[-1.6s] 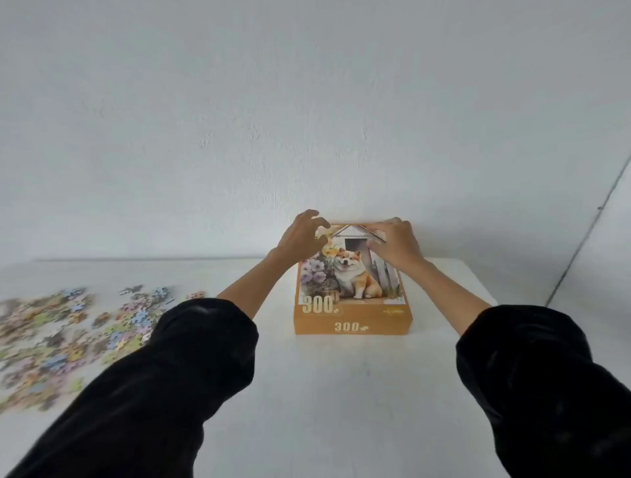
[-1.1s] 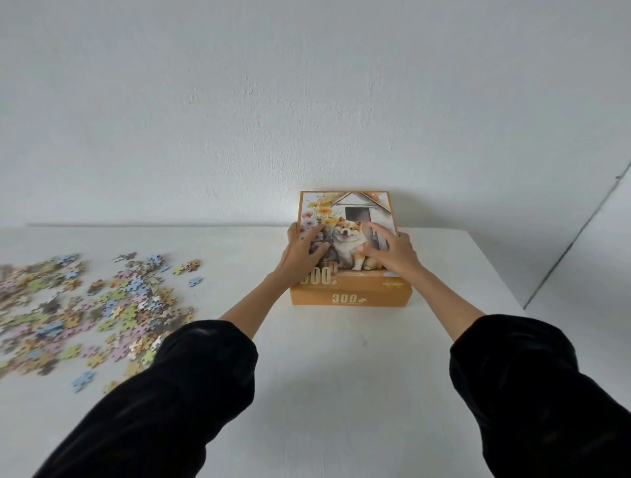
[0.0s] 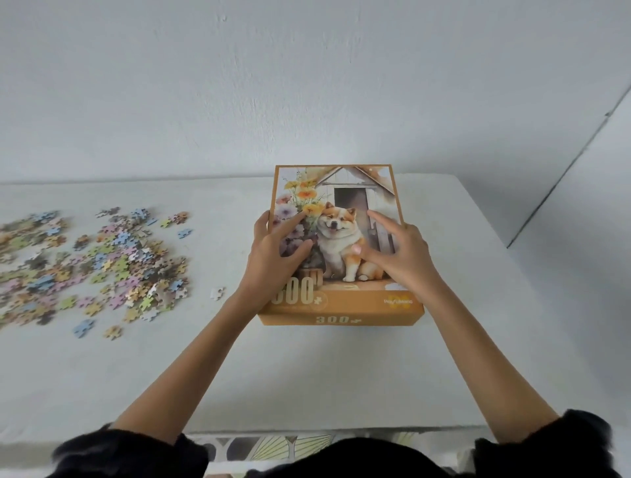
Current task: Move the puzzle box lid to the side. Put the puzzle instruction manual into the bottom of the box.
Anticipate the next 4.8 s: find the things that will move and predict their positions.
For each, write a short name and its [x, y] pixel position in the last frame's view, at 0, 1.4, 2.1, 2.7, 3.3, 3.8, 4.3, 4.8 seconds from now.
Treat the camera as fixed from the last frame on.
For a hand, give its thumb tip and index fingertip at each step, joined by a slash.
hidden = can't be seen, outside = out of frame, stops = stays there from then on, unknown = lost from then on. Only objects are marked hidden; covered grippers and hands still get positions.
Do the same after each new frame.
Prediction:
orange puzzle box lid: [338, 241] [441, 174] [434, 197] stops
white box bottom: hidden [328, 271] [328, 271] [328, 271] [326, 253] [319, 196] [317, 204] [318, 202]
left hand: [309, 235]/[301, 206] [413, 166]/[397, 144] [421, 197]/[402, 184] [353, 206]/[342, 185] [298, 228]/[292, 209] [295, 177]/[293, 167] [287, 190]/[283, 172] [291, 188]/[287, 171]
right hand: [353, 244]/[368, 208] [454, 169]/[462, 145] [450, 193]/[451, 178] [395, 213]/[398, 188] [352, 243]/[354, 210] [337, 188]/[341, 165] [362, 173]/[362, 158] [426, 178]/[442, 170]

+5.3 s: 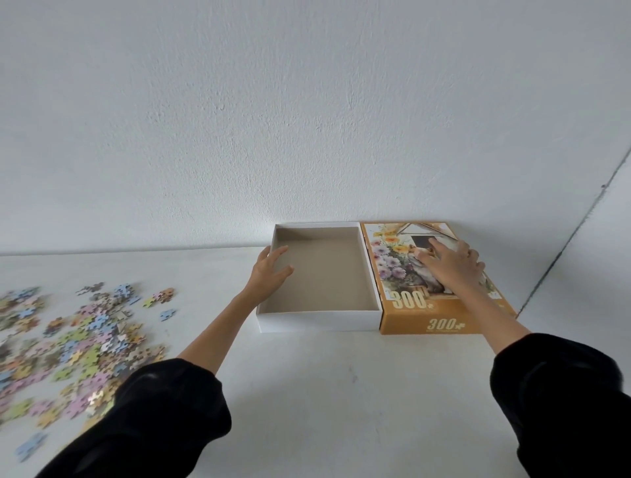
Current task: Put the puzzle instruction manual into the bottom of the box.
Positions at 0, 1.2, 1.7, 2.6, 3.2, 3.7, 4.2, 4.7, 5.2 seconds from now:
puzzle instruction sheet with dog picture: hidden outside outside outside outside outside outside outside [159, 280]
left hand: [291, 266]/[287, 245] outside outside outside outside outside outside outside [121, 287]/[118, 258]
right hand: [419, 252]/[435, 241] [1, 331]/[13, 302] outside outside outside outside outside [29, 287]/[5, 253] [211, 300]/[192, 268]

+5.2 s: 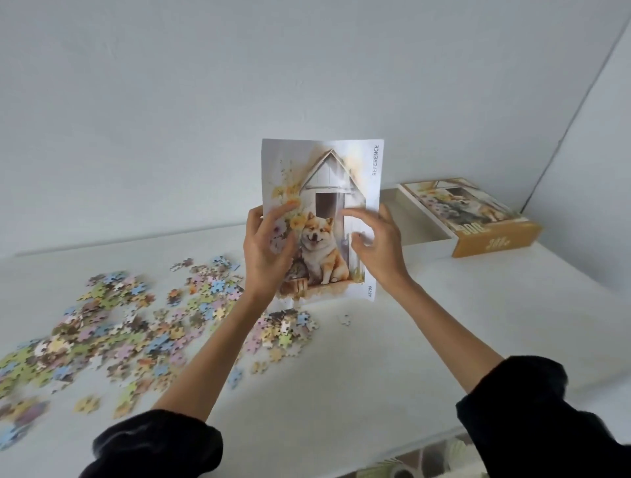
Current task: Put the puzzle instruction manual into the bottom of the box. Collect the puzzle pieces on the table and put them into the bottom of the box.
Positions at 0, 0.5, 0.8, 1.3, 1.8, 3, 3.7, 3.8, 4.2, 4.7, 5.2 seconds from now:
puzzle instruction sheet with dog picture: [321, 222] [374, 212] [384, 213] [384, 226] [378, 234] [383, 229] [388, 226] stops
left hand: [292, 230]/[291, 205] [347, 206]/[343, 183] [360, 209]/[346, 189] [376, 218]/[355, 217] [373, 215]/[354, 213] [380, 228]/[366, 224] [300, 216]/[298, 211] [276, 225]/[274, 217] [192, 277]/[193, 263] [185, 310]/[185, 292] [185, 301]/[192, 281]
right hand: [360, 234]/[344, 210] [407, 211]/[396, 185] [408, 200]/[397, 180] [400, 215]/[391, 200] [387, 215]/[379, 202] [396, 222]/[387, 207] [336, 207]/[327, 198] [316, 214]/[306, 203] [235, 269]/[230, 251] [225, 311]/[220, 294] [313, 301]/[315, 292]

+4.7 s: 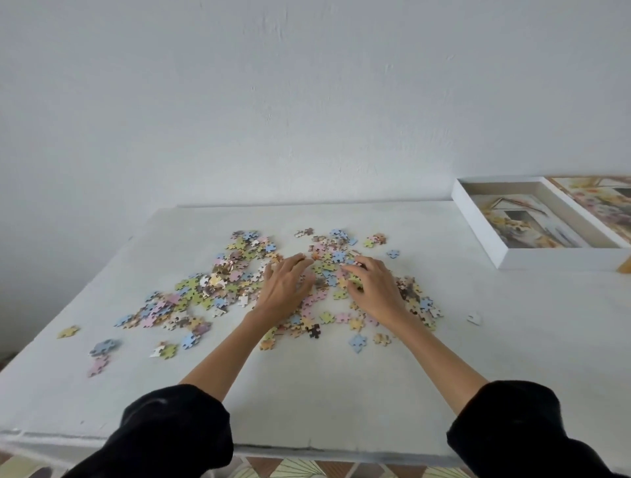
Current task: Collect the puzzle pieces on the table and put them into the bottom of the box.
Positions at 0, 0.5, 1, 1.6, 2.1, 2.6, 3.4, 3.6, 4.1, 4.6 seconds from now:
pile of colorful puzzle pieces: [286, 291] [285, 290] [274, 291] [295, 298] [288, 297] [294, 301] [300, 297] [302, 297] [304, 295] [307, 303]
left hand: [314, 272]/[312, 256] [317, 263]/[316, 248] [314, 264]/[316, 249] [314, 264]/[316, 249] [316, 264]/[316, 250] [177, 250]/[184, 242] [201, 282]/[184, 269] [209, 278]/[200, 260] [229, 281]/[212, 257] [227, 233]/[228, 222]
right hand: [347, 280]/[342, 264] [439, 287]/[439, 279] [357, 291]/[373, 265] [365, 229]/[364, 223] [338, 246]/[334, 233] [320, 261]/[319, 243] stops

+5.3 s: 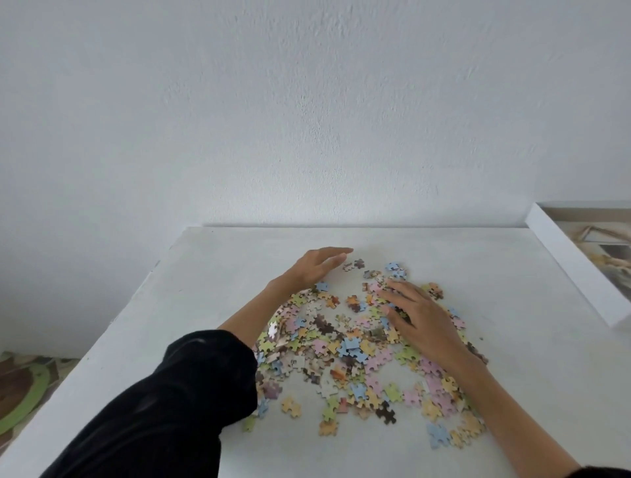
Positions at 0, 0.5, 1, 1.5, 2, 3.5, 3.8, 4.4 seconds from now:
pile of colorful puzzle pieces: [355, 350] [352, 353] [352, 351] [354, 357] [357, 352] [364, 360] [362, 355] [369, 351]
left hand: [345, 257]/[353, 253] [346, 263]/[355, 261] [323, 261]/[334, 261] [343, 277]/[357, 280] [265, 293]/[274, 285] [330, 369]/[313, 303] [321, 346]/[302, 300] [353, 373]/[355, 315]
right hand: [383, 304]/[376, 286] [394, 288]/[382, 281] [380, 261]/[367, 258] [373, 278]/[358, 275] [443, 314]/[437, 295] [405, 390]/[430, 315] [397, 371]/[405, 305] [383, 374]/[381, 312]

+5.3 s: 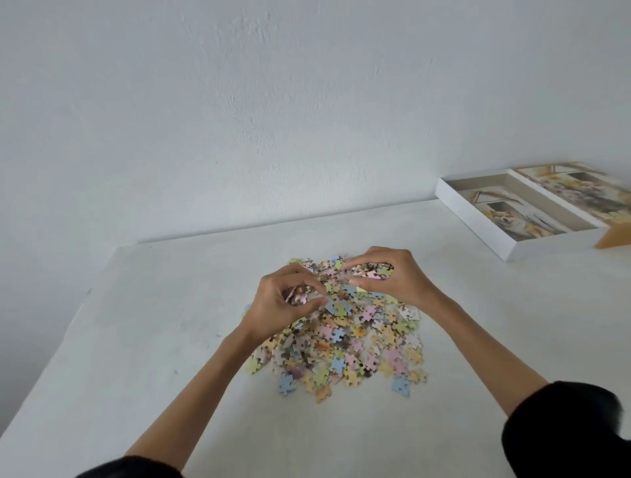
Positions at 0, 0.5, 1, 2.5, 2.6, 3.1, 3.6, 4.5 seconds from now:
handful of puzzle pieces: [301, 295] [337, 262] [473, 205] [525, 220] [526, 225] hidden hidden hidden
handful of puzzle pieces: [372, 270] [401, 236] [508, 176] [506, 214] stops
left hand: [329, 299]/[327, 291] [362, 267]/[363, 260] [489, 210]/[494, 205] [552, 207]/[531, 223] [547, 213]/[533, 221] [471, 229]/[469, 234] [333, 334]/[316, 301] [322, 329]/[317, 305]
right hand: [349, 280]/[343, 264] [388, 246]/[381, 228] [513, 181]/[507, 169] [514, 176]/[507, 179] [515, 177]/[508, 180] [468, 194]/[459, 191] [380, 323]/[353, 286] [340, 330]/[323, 298]

